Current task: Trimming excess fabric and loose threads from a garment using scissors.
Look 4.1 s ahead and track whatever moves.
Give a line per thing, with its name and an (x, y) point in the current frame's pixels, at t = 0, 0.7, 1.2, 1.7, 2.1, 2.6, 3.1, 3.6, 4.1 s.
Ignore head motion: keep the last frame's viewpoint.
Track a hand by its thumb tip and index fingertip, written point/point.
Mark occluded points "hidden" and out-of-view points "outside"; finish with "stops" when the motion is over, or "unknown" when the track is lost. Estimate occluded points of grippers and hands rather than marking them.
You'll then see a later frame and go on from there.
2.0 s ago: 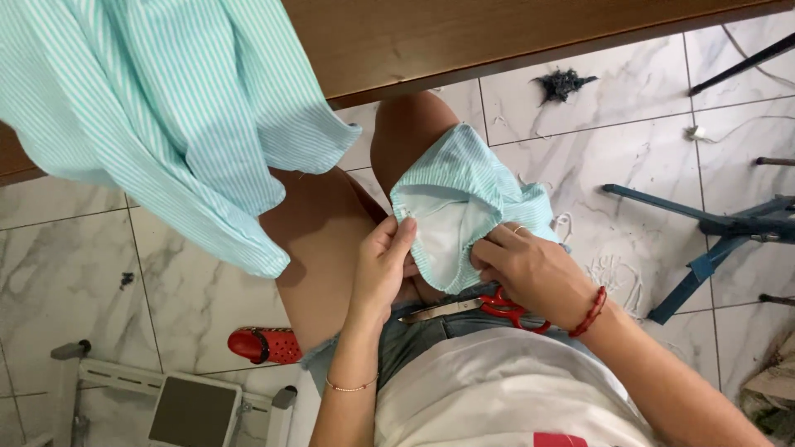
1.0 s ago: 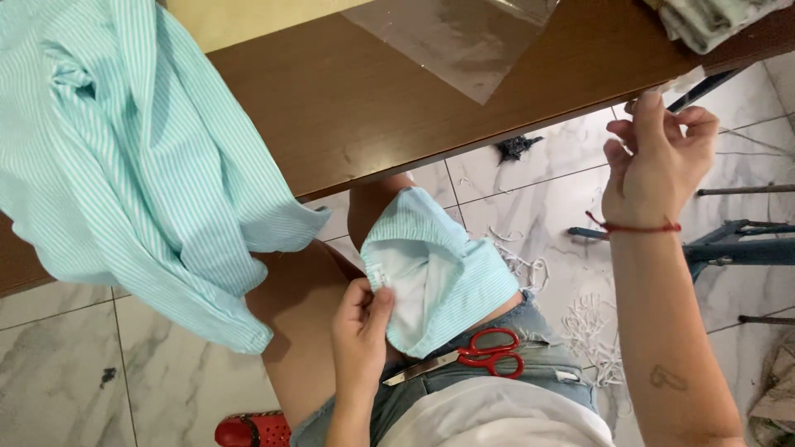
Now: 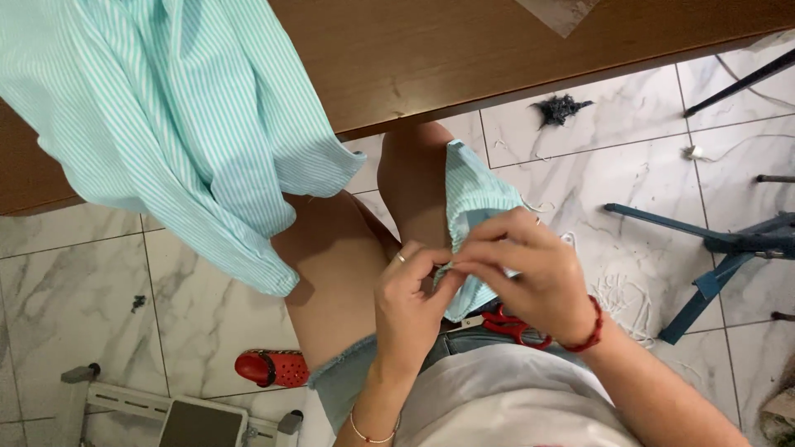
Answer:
small turquoise striped pants: (478, 205) (478, 238) (477, 234) (486, 232) (486, 235) (487, 238) (487, 235) (488, 234) (432, 253)
red-handled scissors: (482, 320) (508, 328) (586, 301) (560, 283) (561, 279) (598, 265) (566, 291) (557, 286) (651, 237)
left hand: (460, 265)/(454, 265) (468, 288)/(439, 301) (428, 258)/(440, 270) (456, 267)/(456, 287) (460, 264)/(458, 284) (459, 263)/(460, 280) (460, 253)/(457, 277) (464, 252)/(464, 275) (324, 297)/(331, 299)
right hand: (466, 258)/(459, 254) (540, 338)/(518, 329) (572, 325)/(586, 290) (570, 317)/(578, 289) (562, 316)/(588, 284) (571, 315)/(599, 279) (547, 335)/(585, 297) (553, 313)/(577, 295) (601, 282)/(630, 271)

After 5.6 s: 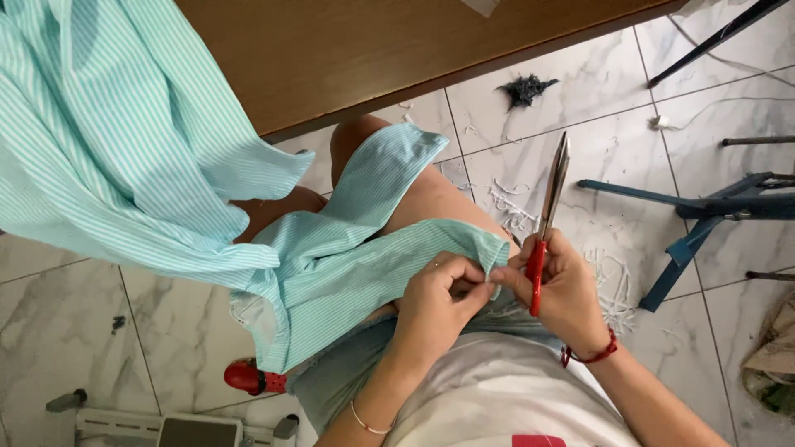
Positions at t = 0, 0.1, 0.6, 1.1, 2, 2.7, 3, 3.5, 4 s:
small turquoise striped pants: (348, 255) (347, 252) (344, 256) (328, 256) (330, 257) (338, 255) (330, 254) stops
red-handled scissors: (544, 230) (544, 230) (518, 253) (539, 287) (546, 289) (543, 251) (530, 244) (569, 204) (519, 209)
left hand: (494, 286)/(480, 281) (492, 287)/(471, 276) (452, 269)/(452, 264) (417, 283)/(424, 290) (434, 280)/(437, 287) (481, 285)/(462, 283) (468, 259)/(464, 269) (410, 246)/(426, 249) (461, 263)/(468, 277)
right hand: (495, 273)/(524, 253) (495, 273)/(524, 252) (489, 297)/(512, 271) (528, 323)/(548, 277) (537, 320)/(561, 288) (498, 296)/(527, 285) (502, 284)/(523, 261) (502, 250)/(529, 241) (482, 268)/(496, 253)

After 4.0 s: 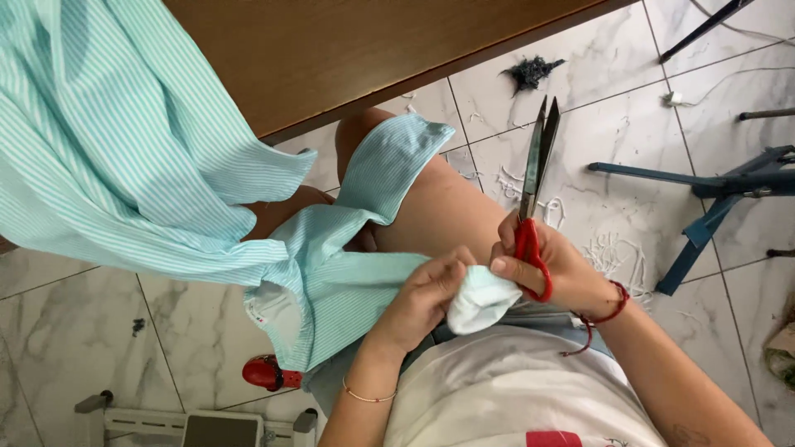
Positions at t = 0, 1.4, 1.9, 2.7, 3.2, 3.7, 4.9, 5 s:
red-handled scissors: (528, 205) (557, 232) (553, 263) (546, 254) (544, 256) (536, 248) (524, 246) (524, 247)
left hand: (470, 263)/(478, 277) (480, 237)/(462, 199) (494, 236)/(475, 204) (497, 235)/(470, 198) (492, 237)/(464, 200) (496, 237)/(469, 200) (491, 240)/(455, 199) (490, 238)/(456, 198)
right hand: (492, 267)/(506, 251) (535, 286)/(564, 248) (536, 306)/(571, 272) (531, 289)/(558, 268) (523, 297)/(554, 263) (515, 286)/(546, 251) (506, 285)/(535, 260) (507, 284)/(537, 265)

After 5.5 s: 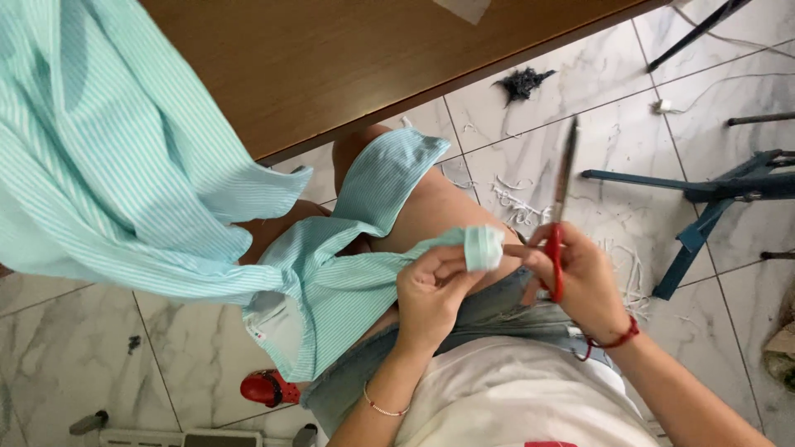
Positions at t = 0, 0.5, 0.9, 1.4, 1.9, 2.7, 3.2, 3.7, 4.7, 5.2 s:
red-handled scissors: (558, 214) (555, 202) (526, 202) (552, 270) (542, 278) (537, 265) (539, 266) (533, 254) (527, 255) (525, 253)
left hand: (488, 268)/(479, 248) (480, 272)/(462, 279) (484, 279)/(483, 283) (432, 232)/(435, 198) (434, 230)/(432, 190) (408, 229)/(413, 185) (411, 232)/(415, 186) (428, 245)/(431, 189) (444, 253)/(442, 192) (452, 230)/(446, 197)
right hand: (516, 259)/(528, 242) (496, 238)/(522, 230) (485, 234)/(509, 219) (541, 315)/(563, 280) (538, 326)/(567, 298) (526, 309)/(556, 282) (528, 313)/(558, 282) (519, 299)/(551, 266) (513, 304)/(539, 261) (515, 300)/(534, 266)

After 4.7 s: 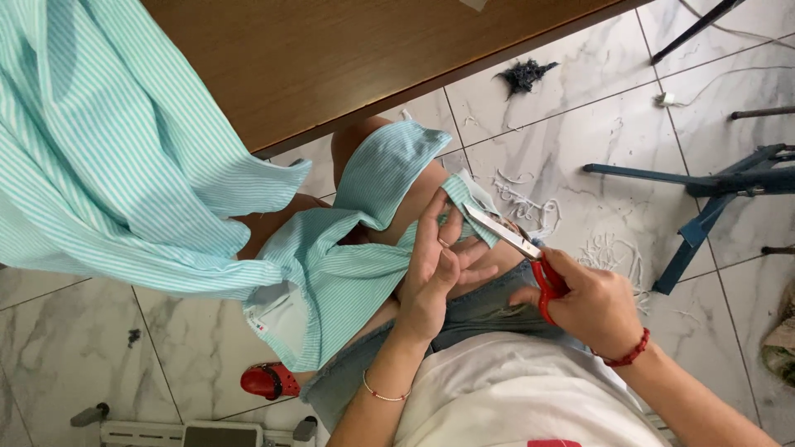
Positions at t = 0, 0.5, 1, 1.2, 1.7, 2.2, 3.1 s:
red-handled scissors: (529, 251) (527, 249) (525, 247) (520, 244) (524, 250) (515, 239) (536, 241)
left hand: (447, 250)/(444, 187) (455, 226)/(448, 192) (489, 242)/(442, 194) (491, 242)/(444, 190) (477, 229)/(429, 186) (486, 233)/(431, 187) (483, 241)/(452, 197)
right hand: (515, 300)/(541, 257) (517, 296)/(537, 261) (505, 296)/(534, 256) (504, 292)/(530, 255) (507, 296)/(535, 258) (510, 279)/(524, 245) (512, 287)/(547, 254)

